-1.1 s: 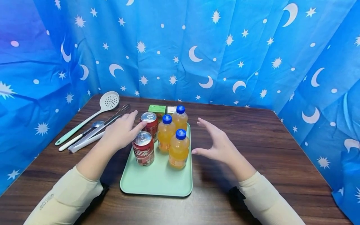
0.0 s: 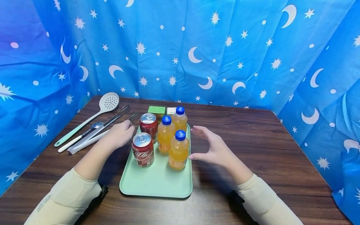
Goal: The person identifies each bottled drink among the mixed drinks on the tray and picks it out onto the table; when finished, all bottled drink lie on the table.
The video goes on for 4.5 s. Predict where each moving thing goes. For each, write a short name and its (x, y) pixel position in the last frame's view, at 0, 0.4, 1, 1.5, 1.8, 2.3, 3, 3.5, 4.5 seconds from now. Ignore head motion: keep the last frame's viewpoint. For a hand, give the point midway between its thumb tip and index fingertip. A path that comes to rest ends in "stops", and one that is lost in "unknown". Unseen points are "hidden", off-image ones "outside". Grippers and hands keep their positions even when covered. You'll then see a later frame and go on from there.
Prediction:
left hand: (136, 126) (135, 133) (135, 143) (138, 145) stops
right hand: (193, 141) (192, 142) (188, 143) (188, 143) (188, 143) (184, 144) (180, 145) stops

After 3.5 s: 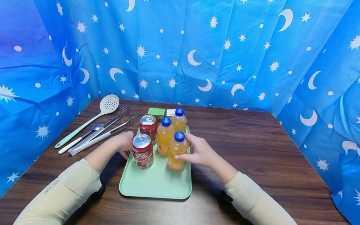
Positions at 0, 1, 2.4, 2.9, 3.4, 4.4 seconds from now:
orange drink bottle with blue cap: (178, 152) (178, 152) (177, 151) (178, 150) (180, 150) (186, 146)
right hand: (178, 146) (178, 146) (177, 146) (178, 145) (180, 145) (188, 141)

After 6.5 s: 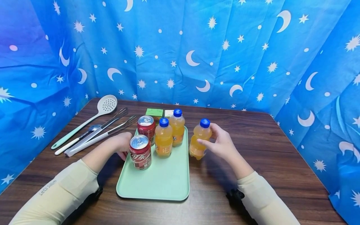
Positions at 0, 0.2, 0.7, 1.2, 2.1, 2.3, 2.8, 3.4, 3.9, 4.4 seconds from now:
orange drink bottle with blue cap: (200, 140) (201, 140) (203, 137) (206, 134) stops
right hand: (202, 132) (203, 132) (205, 129) (208, 127) (210, 126) stops

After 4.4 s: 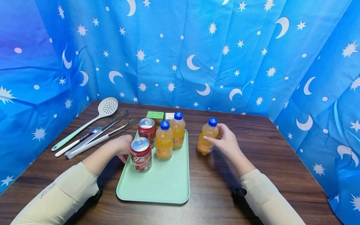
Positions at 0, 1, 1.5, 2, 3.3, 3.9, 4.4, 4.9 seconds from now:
right hand: (211, 131) (217, 125) (217, 124) (220, 123) (214, 121) (209, 123) (205, 126) (202, 127)

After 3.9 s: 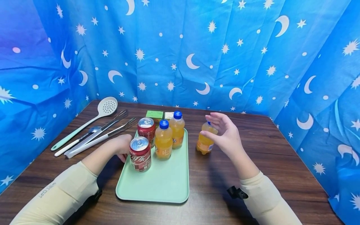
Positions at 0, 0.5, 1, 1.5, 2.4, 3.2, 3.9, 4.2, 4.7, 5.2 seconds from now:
right hand: (208, 123) (204, 125) (201, 126) (200, 126) (194, 130) (191, 132) (187, 132) (184, 133) (181, 133) (178, 134)

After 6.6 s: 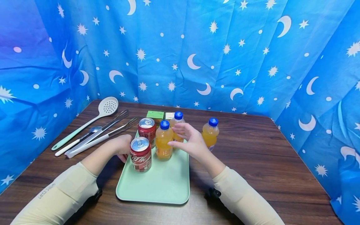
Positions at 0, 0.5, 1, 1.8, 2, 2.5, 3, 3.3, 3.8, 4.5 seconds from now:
right hand: (175, 133) (172, 134) (169, 133) (168, 132) (168, 133) (167, 133) stops

